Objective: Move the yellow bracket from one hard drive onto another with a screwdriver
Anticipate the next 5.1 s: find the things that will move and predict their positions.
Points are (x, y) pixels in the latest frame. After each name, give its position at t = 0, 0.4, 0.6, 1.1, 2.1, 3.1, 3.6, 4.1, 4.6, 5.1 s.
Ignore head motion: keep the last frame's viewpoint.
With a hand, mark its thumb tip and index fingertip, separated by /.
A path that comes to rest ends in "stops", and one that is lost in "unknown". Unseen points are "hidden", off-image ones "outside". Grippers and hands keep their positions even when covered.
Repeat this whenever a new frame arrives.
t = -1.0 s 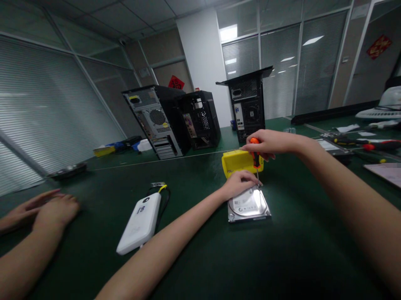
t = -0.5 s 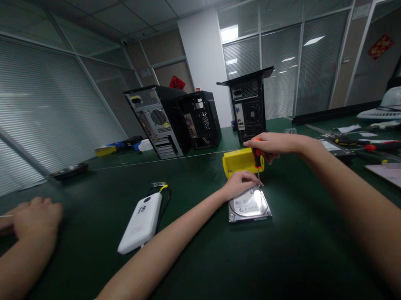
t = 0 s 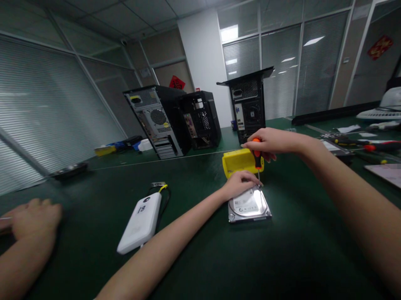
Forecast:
right hand: (245, 150)/(254, 156) (245, 151)/(252, 156) (244, 150)/(245, 154) (245, 148)/(250, 155) (248, 152)/(253, 155) (246, 152)/(254, 155) (242, 154)/(250, 153) (242, 151)/(247, 152) (247, 150)/(251, 152) (245, 155)/(252, 153)

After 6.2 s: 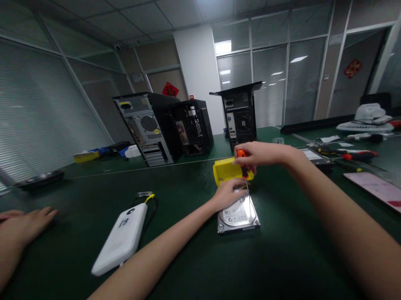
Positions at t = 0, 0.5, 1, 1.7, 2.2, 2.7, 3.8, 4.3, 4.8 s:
right hand: (235, 164)/(238, 164) (237, 163)/(231, 160) (230, 161)/(237, 161) (238, 161)/(234, 159) (237, 161)/(237, 164) (233, 157)/(240, 165) (239, 159)/(231, 153) (238, 158)/(238, 158) (240, 162)/(242, 159)

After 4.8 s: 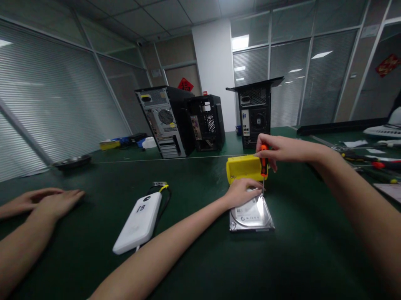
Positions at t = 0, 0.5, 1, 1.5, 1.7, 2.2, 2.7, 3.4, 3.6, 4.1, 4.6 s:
right hand: (258, 159)/(261, 155) (260, 159)/(257, 153) (258, 159)/(258, 158) (262, 167)/(256, 160) (264, 169)/(254, 156) (257, 164)/(259, 163) (262, 161)/(248, 146) (255, 158)/(249, 156) (254, 157)/(250, 158) (253, 160)/(251, 153) (256, 161)/(251, 153)

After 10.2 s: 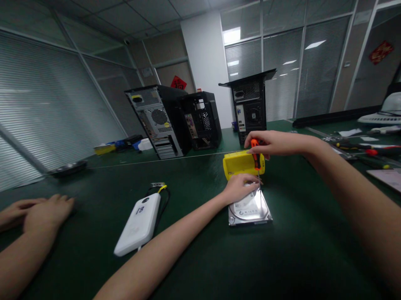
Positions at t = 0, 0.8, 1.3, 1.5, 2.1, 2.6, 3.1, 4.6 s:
right hand: (251, 153)/(248, 150) (247, 156)/(248, 155) (248, 153)/(245, 153) (248, 156)/(250, 156) (247, 149)/(239, 148) (249, 147)/(243, 153) (246, 151)/(246, 156) (253, 152)/(264, 156)

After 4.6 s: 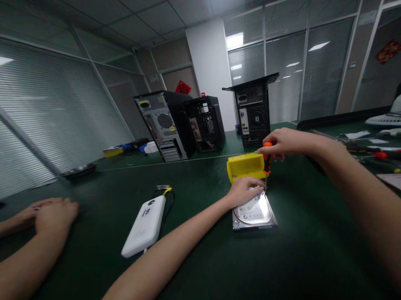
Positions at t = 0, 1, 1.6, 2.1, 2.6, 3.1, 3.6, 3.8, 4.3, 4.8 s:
right hand: (257, 155)/(268, 159) (251, 151)/(261, 156) (254, 154)/(254, 155) (251, 156)/(251, 157) (250, 160)/(259, 160) (252, 158)/(257, 158) (253, 156)/(256, 157) (251, 157)/(254, 158) (253, 156)/(259, 155) (253, 157)/(257, 158)

